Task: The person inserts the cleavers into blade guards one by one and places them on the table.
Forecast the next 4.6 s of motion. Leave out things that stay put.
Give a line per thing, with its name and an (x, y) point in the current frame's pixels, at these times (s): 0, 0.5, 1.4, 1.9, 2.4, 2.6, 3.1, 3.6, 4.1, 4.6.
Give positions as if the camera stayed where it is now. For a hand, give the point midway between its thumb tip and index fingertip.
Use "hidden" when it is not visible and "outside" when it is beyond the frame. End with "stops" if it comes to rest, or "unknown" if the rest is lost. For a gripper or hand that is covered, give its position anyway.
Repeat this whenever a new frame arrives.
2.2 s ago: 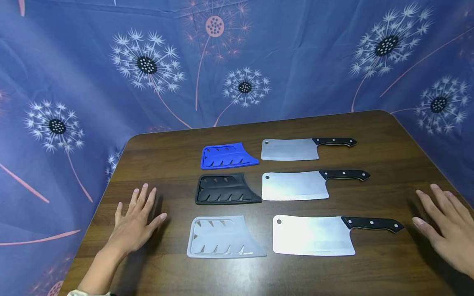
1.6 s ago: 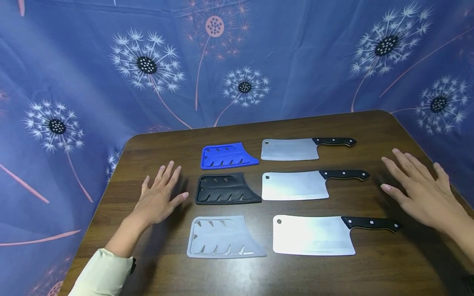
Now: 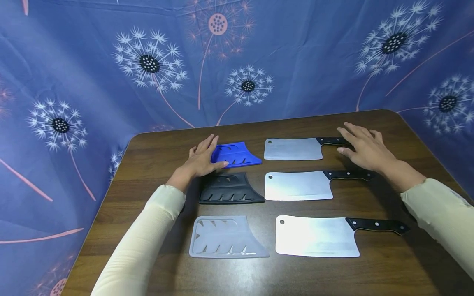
blue blade guard: (231, 155) (231, 155) (231, 155) (234, 154) (234, 155) (234, 155) (234, 150) (231, 143) (229, 142) (229, 139)
black-handled steel cleaver: (310, 148) (310, 148) (310, 148) (310, 147) (309, 148) (310, 148) (316, 140) (332, 128) (335, 131) (328, 133)
left hand: (226, 148) (231, 149) (235, 153) (235, 155) (235, 155) (235, 156) (234, 151) (230, 144) (227, 144) (228, 140)
right hand: (345, 137) (340, 140) (336, 139) (337, 140) (338, 142) (339, 143) (347, 135) (370, 125) (375, 126) (368, 127)

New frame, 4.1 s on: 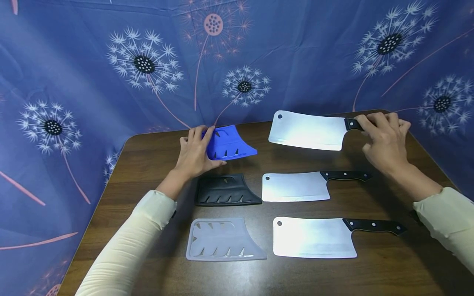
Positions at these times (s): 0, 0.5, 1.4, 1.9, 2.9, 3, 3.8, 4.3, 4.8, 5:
black-handled steel cleaver: (332, 132) (325, 133) (321, 134) (319, 135) (320, 130) (324, 128) (323, 132) (319, 134) stops
left hand: (223, 145) (224, 142) (224, 140) (224, 140) (225, 135) (223, 136) stops
right hand: (372, 127) (364, 128) (361, 128) (358, 129) (359, 125) (362, 124) (362, 125) (358, 129) (355, 132) (354, 133)

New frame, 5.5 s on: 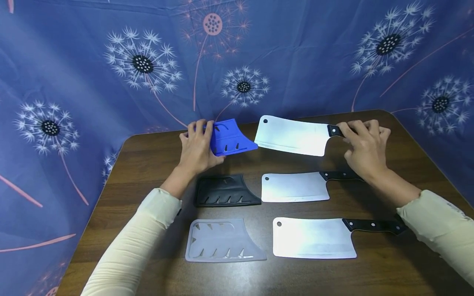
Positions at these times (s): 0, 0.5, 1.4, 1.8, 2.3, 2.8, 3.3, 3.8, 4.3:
blue blade guard: (226, 138) (233, 146) (235, 146) (256, 151) (255, 151) (254, 151) stops
black-handled steel cleaver: (315, 137) (305, 143) (299, 144) (282, 147) (278, 146) (275, 146) (274, 146) (273, 145) (270, 146)
left hand: (223, 140) (232, 145) (233, 146) (252, 149) stops
right hand: (352, 133) (338, 137) (333, 138) (314, 141) (306, 142) (302, 141) (301, 142) (298, 141) (294, 142)

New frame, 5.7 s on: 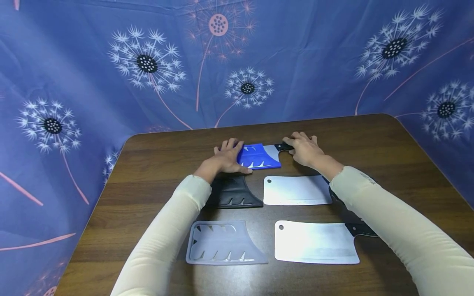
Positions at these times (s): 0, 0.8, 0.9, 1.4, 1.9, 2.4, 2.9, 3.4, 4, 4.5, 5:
black blade guard: (227, 193) (227, 193) (227, 193) (227, 193) (227, 193) (227, 193) (227, 193) (229, 194) (229, 194) (230, 191) (229, 176)
black-handled steel cleaver: (315, 189) (315, 189) (315, 189) (315, 189) (315, 189) (315, 189) (315, 189) (317, 189) (318, 189) (321, 183) (326, 170)
left hand: (251, 155) (235, 171) (234, 175) (225, 190) (224, 193) (225, 193) unknown
right hand: (293, 145) (323, 159) (328, 163) (341, 173) (346, 177) (346, 177) (345, 178) (343, 179) (344, 180) (354, 174) (364, 164)

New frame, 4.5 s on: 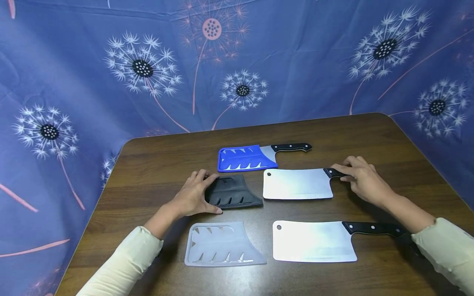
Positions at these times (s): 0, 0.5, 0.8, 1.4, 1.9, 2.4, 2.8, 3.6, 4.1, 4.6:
black blade guard: (227, 192) (225, 177) (224, 174) (224, 172) (222, 171) (222, 172) (223, 171) (234, 176) (237, 178) (237, 180)
black-handled steel cleaver: (316, 183) (320, 169) (319, 165) (320, 162) (318, 164) (319, 164) (320, 164) (310, 170) (302, 171) (298, 173)
left hand: (224, 194) (221, 179) (218, 177) (217, 175) (216, 174) (216, 173) (216, 172) (225, 175) stops
right hand: (349, 172) (359, 163) (359, 159) (357, 156) (356, 157) (355, 157) (357, 157) (349, 163) (338, 159) (335, 162)

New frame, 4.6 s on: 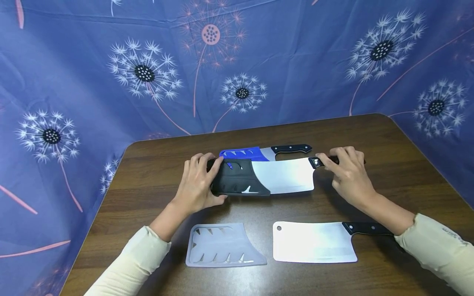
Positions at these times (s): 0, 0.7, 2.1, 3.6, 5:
black blade guard: (236, 178) (236, 175) (258, 176) (255, 186) (254, 194)
black-handled steel cleaver: (298, 173) (296, 170) (279, 167) (276, 177) (273, 185)
left hand: (228, 177) (228, 176) (251, 176) (253, 188) (251, 195)
right hand: (335, 162) (332, 158) (308, 163) (299, 173) (296, 182)

